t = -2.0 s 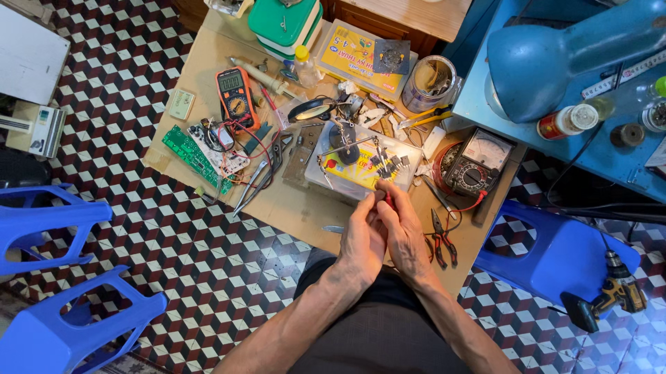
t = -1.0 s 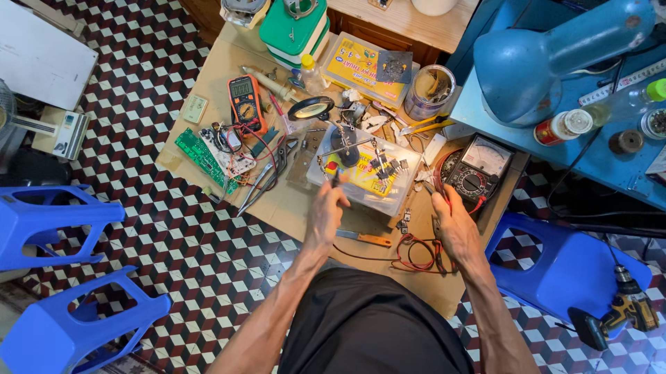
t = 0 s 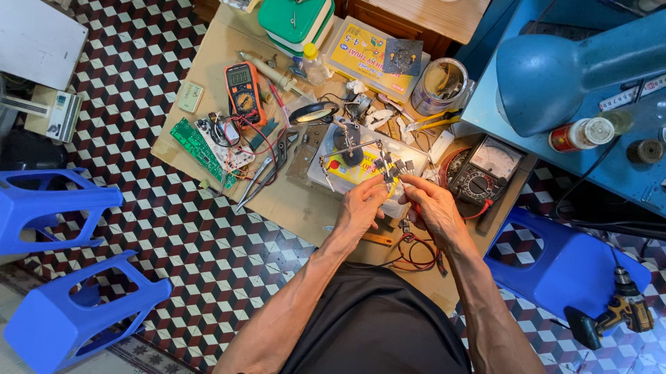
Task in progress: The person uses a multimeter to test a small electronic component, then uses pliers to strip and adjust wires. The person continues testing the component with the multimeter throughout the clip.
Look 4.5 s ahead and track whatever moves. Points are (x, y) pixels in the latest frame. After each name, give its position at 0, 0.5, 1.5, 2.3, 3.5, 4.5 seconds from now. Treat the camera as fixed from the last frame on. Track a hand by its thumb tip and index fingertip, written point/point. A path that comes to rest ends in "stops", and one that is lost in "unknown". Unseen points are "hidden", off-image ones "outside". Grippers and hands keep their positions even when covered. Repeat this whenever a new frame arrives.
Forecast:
right hand: (410, 188)/(401, 179) (410, 190)/(398, 178) (404, 197)/(395, 192) stops

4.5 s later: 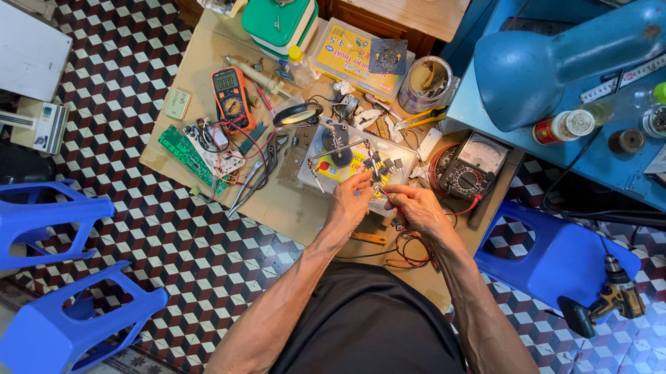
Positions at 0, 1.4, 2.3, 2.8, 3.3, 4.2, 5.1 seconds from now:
red multimeter probe: (395, 204) (396, 207) (404, 200) (394, 187) (404, 198) (418, 213) (422, 228)
black multimeter probe: (361, 190) (360, 191) (353, 183) (365, 170) (365, 174) (355, 218) hidden
left hand: (371, 189)/(370, 172) (370, 191)/(370, 175) (371, 176)/(365, 166) (377, 163)/(380, 169) (371, 169)/(376, 181) (353, 222)/(336, 213) (393, 199)/(396, 190)
right hand: (393, 197)/(384, 189) (394, 199)/(384, 191) (400, 200)/(392, 190) (380, 180)/(379, 190) (391, 192)/(392, 201) (404, 213)/(411, 214) (426, 232)/(438, 219)

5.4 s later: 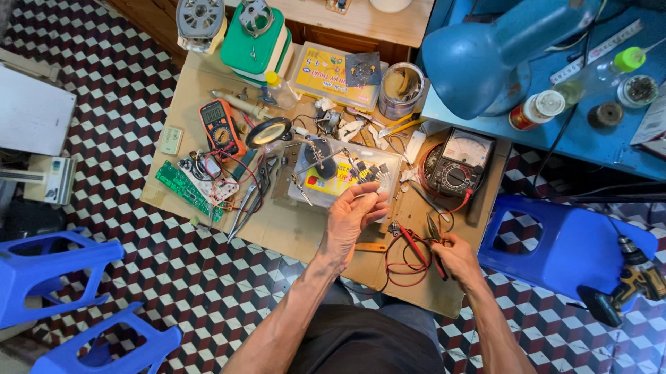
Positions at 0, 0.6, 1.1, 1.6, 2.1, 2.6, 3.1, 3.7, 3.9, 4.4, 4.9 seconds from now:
red and black needle-nose pliers: (436, 242) (389, 230) (386, 232) (386, 190) (380, 193) (375, 194) (377, 197) (388, 194) (389, 194) (395, 209) (391, 219)
small black component with metal legs: (380, 190) (416, 174) (405, 173) (404, 168) (401, 170) (402, 170) (410, 174) (416, 172) (417, 172) (419, 171) (415, 184)
left hand: (371, 196)/(375, 186) (403, 176)/(414, 168) (397, 176)/(405, 161) (398, 172)/(396, 166) (397, 173)/(396, 170) (396, 174)/(395, 171) (405, 179)/(407, 177) (410, 179)/(414, 177) (412, 179)/(415, 177) (405, 166)/(412, 165) (411, 174)/(420, 174)
right hand: (434, 247)/(435, 240) (427, 227)/(428, 213) (431, 234)/(422, 238) (412, 207)/(424, 187) (409, 211)/(421, 190) (408, 212)/(415, 192) (405, 212)/(409, 208) (412, 210)/(412, 213) (413, 208)/(415, 209) (433, 230)/(420, 236) (432, 229)/(426, 248)

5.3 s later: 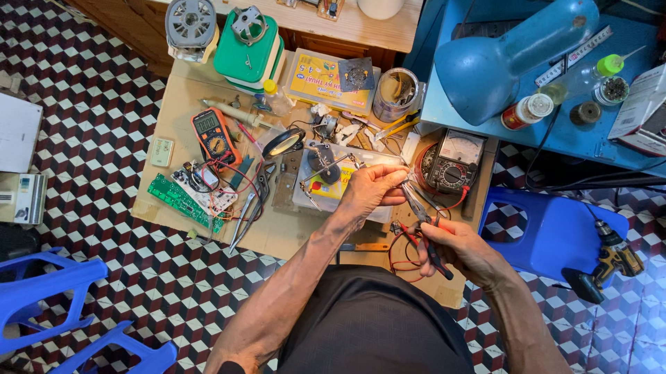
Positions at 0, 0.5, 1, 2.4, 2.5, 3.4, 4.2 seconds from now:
red and black needle-nose pliers: (425, 220) (413, 221) (419, 221) (418, 219) (418, 219) (412, 226) (416, 226)
right hand: (427, 221)/(421, 239) (415, 225)/(400, 236) (417, 228)/(408, 239) (415, 229)/(413, 226) (414, 229)/(414, 226) (404, 233)/(403, 235) (418, 228)/(407, 241)

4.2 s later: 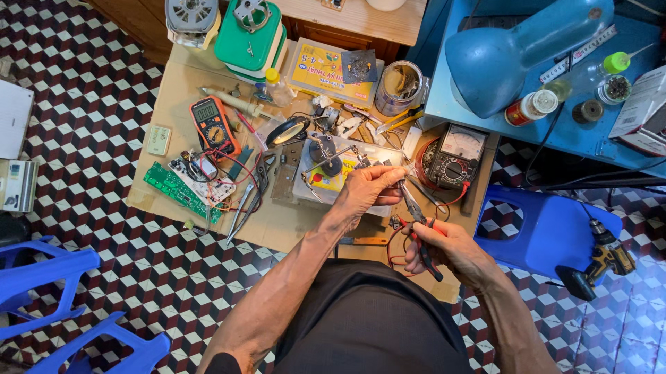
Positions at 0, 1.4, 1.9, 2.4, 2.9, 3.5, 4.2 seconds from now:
red and black needle-nose pliers: (418, 219) (413, 214) (409, 210) (406, 214) (413, 215) (407, 218) (404, 217)
small black component with metal legs: (401, 181) (396, 177) (393, 175) (391, 180) (385, 179) (390, 179) (393, 178)
left hand: (398, 172)/(403, 175) (387, 169)/(393, 170) (387, 170)/(393, 170) (386, 173)/(392, 173) (378, 169)/(384, 171) (384, 172)/(391, 174) (386, 171)/(393, 174)
right hand: (421, 222)/(409, 235) (406, 223)/(405, 219) (403, 219)/(403, 214) (398, 220)/(400, 221) (408, 221)/(402, 224) (407, 220)/(395, 229) (404, 221)/(391, 229)

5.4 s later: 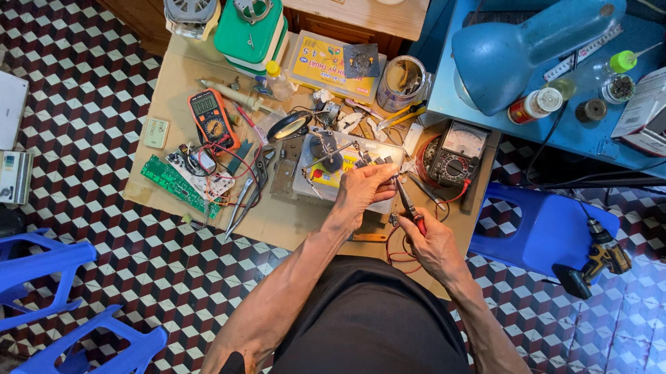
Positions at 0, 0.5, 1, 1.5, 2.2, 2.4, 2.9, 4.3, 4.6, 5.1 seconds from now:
red and black needle-nose pliers: (411, 212) (414, 222) (418, 215) (406, 212) (417, 211) (428, 209) (451, 200) (436, 198) (435, 198) (430, 209)
small black component with metal legs: (395, 176) (400, 183) (395, 173) (395, 164) (402, 170) (399, 171) (405, 178) (412, 186) (411, 186) (401, 172)
left hand: (391, 168)/(395, 170) (394, 172)/(402, 175) (384, 165)/(390, 170) (383, 164)/(391, 169) (388, 165)/(396, 162) (389, 163)/(391, 164) (397, 170)/(396, 172) (401, 178)/(403, 180) (399, 178)/(401, 180) (390, 167)/(398, 169)
right hand: (403, 220)/(401, 222) (411, 225)/(395, 228) (421, 217)/(399, 225) (410, 216)/(388, 223) (425, 220)/(397, 222) (426, 213)/(409, 217) (429, 200)/(431, 195) (416, 195)/(421, 190) (414, 195)/(419, 192) (427, 211)/(412, 221)

